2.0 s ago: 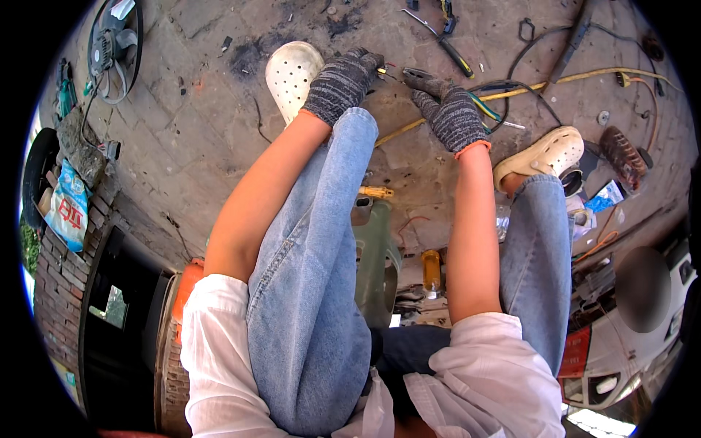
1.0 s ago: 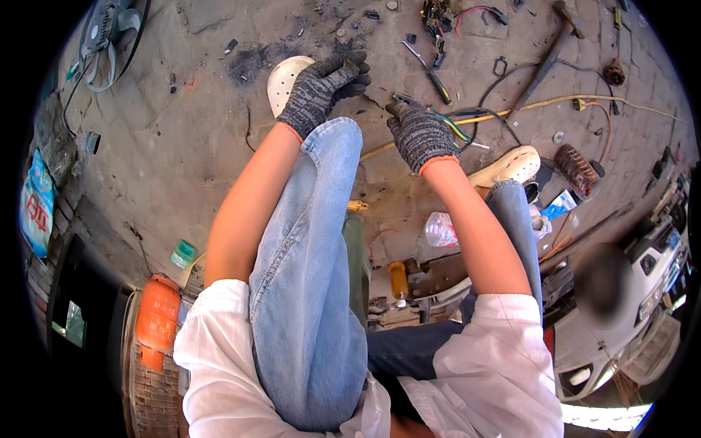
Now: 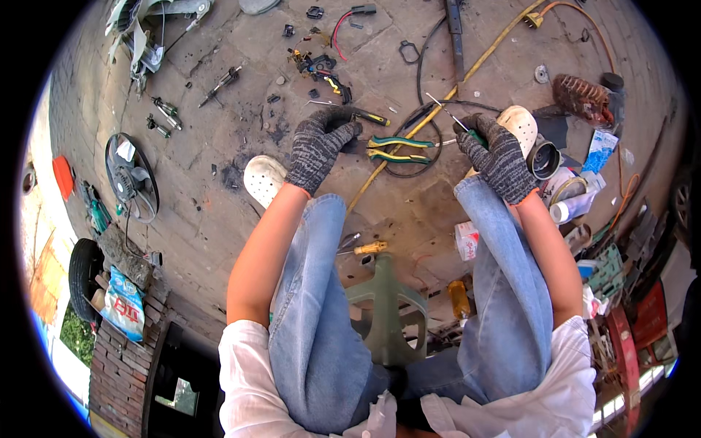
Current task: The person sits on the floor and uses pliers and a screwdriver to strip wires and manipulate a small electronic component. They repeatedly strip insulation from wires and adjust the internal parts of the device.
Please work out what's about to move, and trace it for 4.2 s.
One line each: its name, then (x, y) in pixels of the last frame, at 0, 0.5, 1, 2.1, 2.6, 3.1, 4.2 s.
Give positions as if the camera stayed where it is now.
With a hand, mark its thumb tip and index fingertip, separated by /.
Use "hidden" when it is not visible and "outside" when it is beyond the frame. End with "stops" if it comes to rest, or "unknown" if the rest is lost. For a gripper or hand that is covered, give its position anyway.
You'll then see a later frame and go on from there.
green-handled screwdriver: (469, 131) (458, 123) (404, 105) (374, 104) (341, 97) (377, 105) (361, 124)
black round component with brass contacts and copper coils: (320, 70) (320, 70) (283, 76) (287, 86) (286, 125) (286, 125) (252, 137)
left hand: (359, 129)/(355, 115) (347, 92)/(344, 62) (322, 120)/(318, 104) (310, 130)/(310, 118) (316, 167)/(338, 145) (329, 196)/(327, 182) (285, 137)/(274, 133)
right hand: (463, 140)/(461, 128) (448, 126)/(449, 113) (398, 110)/(401, 100) (351, 118)/(359, 108) (322, 113)/(323, 119) (359, 116)/(365, 106) (353, 137)/(350, 121)

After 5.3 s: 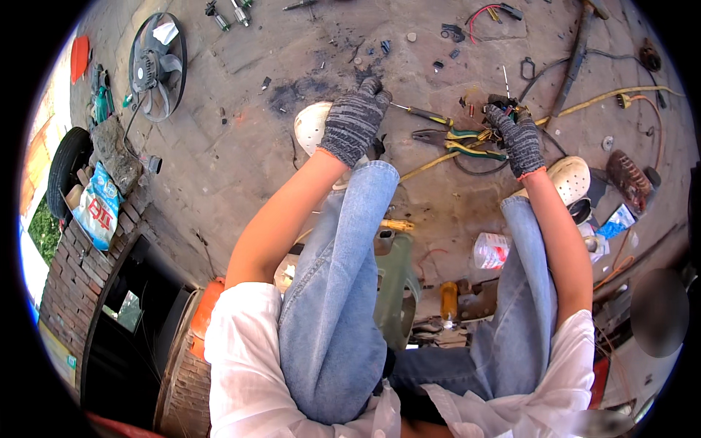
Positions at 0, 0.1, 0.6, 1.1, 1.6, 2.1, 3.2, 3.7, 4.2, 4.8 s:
green-handled screwdriver: (509, 99) (507, 105) (502, 108) (495, 119) (506, 119) (501, 124) (484, 115) (519, 120) (534, 109) (524, 109)
black round component with brass contacts and copper coils: (498, 114) (498, 117) (483, 132) (471, 141) (468, 129) (464, 148) (443, 155) (428, 159) (437, 155) (458, 143)
left hand: (382, 110)/(385, 98) (391, 105)/(394, 86) (426, 128)/(441, 114) (457, 135)/(456, 116) (460, 137)/(444, 106) (454, 121)/(462, 103) (450, 129)/(454, 113) (433, 123)/(442, 107) (450, 157)/(454, 132) (444, 154)/(455, 130)
right hand: (491, 110)/(490, 102) (492, 114)/(488, 106) (499, 125)/(476, 98) (474, 134)/(472, 100) (479, 124)/(479, 115) (476, 131)/(477, 126) (485, 126)/(477, 122) (498, 119)/(505, 99) (517, 101)/(505, 94) (492, 110)/(489, 83)

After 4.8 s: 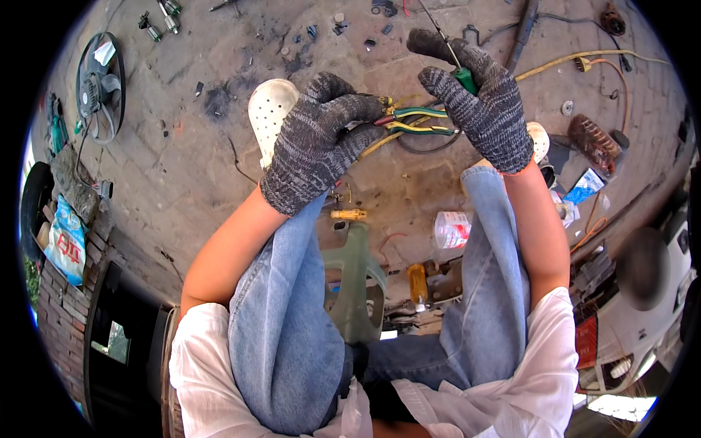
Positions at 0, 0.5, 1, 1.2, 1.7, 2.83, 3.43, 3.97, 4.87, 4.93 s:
green-handled screwdriver: (462, 74) (443, 102) (440, 110) (483, 99) (476, 145) (471, 125) (423, 166) (454, 88) (409, 160) (423, 164)
black round component with brass contacts and copper coils: (378, 120) (384, 117) (362, 167) (361, 199) (361, 205) (348, 176) (371, 180) (373, 193) (366, 195) (365, 195)
left hand: (376, 135)/(384, 107) (366, 141)/(373, 115) (382, 149)/(389, 121) (386, 156)/(398, 155) (394, 172)/(403, 169) (367, 124)/(387, 116) (386, 141)/(384, 122) (390, 156)/(395, 140) (385, 149)/(396, 145) (380, 148)/(390, 147)
right hand: (424, 80)/(420, 51) (409, 109)/(407, 100) (411, 115)/(405, 117) (451, 111)/(430, 108) (427, 166)/(427, 126) (418, 122)/(439, 84) (424, 156)/(408, 129) (430, 121)/(414, 89) (407, 152)/(398, 122) (407, 161)/(400, 130)

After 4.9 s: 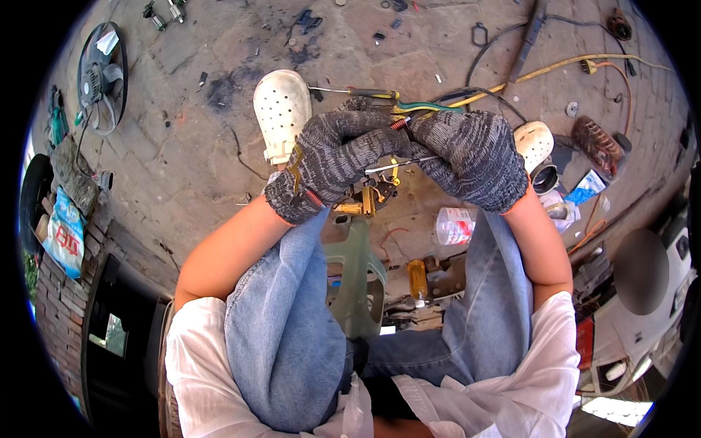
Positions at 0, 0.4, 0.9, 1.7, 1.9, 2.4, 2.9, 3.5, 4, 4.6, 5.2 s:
green-handled screwdriver: (432, 159) (467, 140) (507, 125) (514, 125) (514, 125) (456, 100) (535, 75) (521, 88) (444, 120) (428, 136) (458, 110)
black round component with brass contacts and copper coils: (372, 188) (353, 223) (347, 211) hidden hidden hidden (373, 179) (385, 159) (403, 122) (393, 109) (410, 121)
left hand: (390, 142)/(399, 141) (394, 184)/(398, 169) (375, 152)/(381, 138) (393, 132)/(417, 95) (402, 133)/(425, 106) (414, 164)/(422, 154) (412, 138)/(414, 136) (396, 150)/(392, 140) (403, 154)/(407, 146) (382, 116)/(386, 99) (400, 128)/(406, 110)
right hand: (416, 156)/(409, 124) (433, 158)/(429, 138) (481, 121)/(473, 128) (487, 118)/(478, 120) (487, 121)/(475, 125) (425, 108)/(417, 105) (483, 76)/(474, 59) (477, 74)/(472, 68) (408, 128)/(404, 116) (410, 97)/(399, 107) (422, 104)/(412, 117)

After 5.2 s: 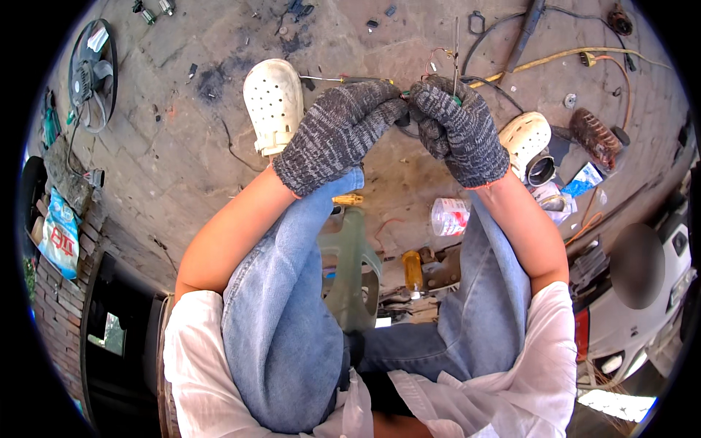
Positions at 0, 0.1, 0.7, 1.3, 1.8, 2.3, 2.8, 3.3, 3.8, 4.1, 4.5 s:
green-handled screwdriver: (456, 99) (463, 97) (519, 103) (499, 96) (465, 85) (453, 86) (478, 82) (481, 83) (469, 77) (457, 86) (465, 87)
black round component with brass contacts and copper coils: (405, 109) (410, 108) (314, 119) (304, 73) (363, 31) (407, 69) (452, 49) (452, 45) (438, 49) (419, 60) (403, 57)
left hand: (395, 116)/(401, 99) (396, 114)/(403, 94) (311, 86)/(325, 81) (309, 5)/outside outside (313, 20)/(361, 11) (301, 31)/(344, 39) (286, 53)/(242, 15) (316, 47)/(331, 30) (397, 76)/(400, 60) (373, 76)/(374, 63)
right hand: (418, 92)/(408, 106) (427, 91)/(414, 105) (499, 89)/(490, 90) (476, 81)/(460, 81) (434, 78)/(424, 60) (431, 74)/(410, 76) (444, 76)/(445, 53) (450, 76)/(459, 39) (455, 82)/(439, 63) (435, 92)/(419, 68) (441, 90)/(441, 56)

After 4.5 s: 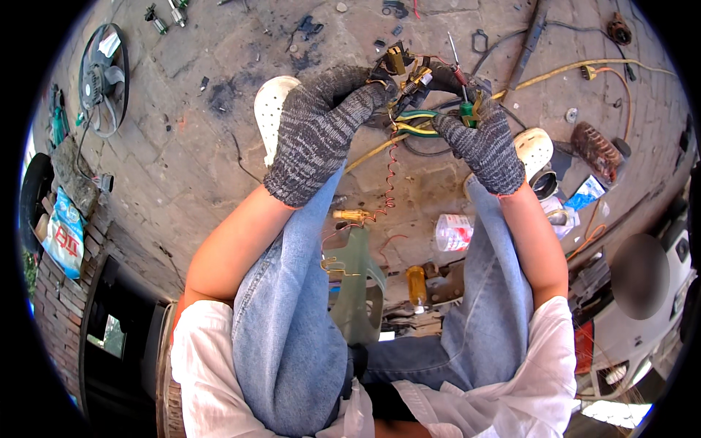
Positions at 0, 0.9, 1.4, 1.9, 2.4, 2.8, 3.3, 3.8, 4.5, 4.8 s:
green-handled screwdriver: (467, 107) (477, 120) (486, 90) (488, 92) (456, 109) (458, 107) (433, 121) (436, 115) (465, 104) (461, 109)
black round component with brass contacts and copper coils: (407, 79) (399, 133) (390, 119) (369, 92) (355, 78) (379, 89) (399, 89) (395, 98) (431, 75) (424, 81)
black fragment with copper coil and brass tab: hidden (460, 175) (466, 125) (452, 120) (428, 135) hidden hidden hidden hidden hidden
left hand: (379, 98)/(381, 84) (376, 125)/(383, 107) (357, 107)/(364, 104) (332, 84)/(349, 81) (326, 84)/(341, 78) (343, 79)/(357, 78) (361, 91)/(379, 85) (386, 130)/(388, 97) (372, 112)/(380, 92) (370, 96)/(387, 82)
right hand: (444, 110)/(444, 77) (441, 127)/(439, 139) (474, 86)/(450, 91) (465, 81)/(449, 86) (434, 110)/(426, 114) (419, 103)/(421, 89) (396, 131)/(398, 128) (417, 115)/(404, 135) (441, 97)/(428, 104) (433, 105)/(422, 116)

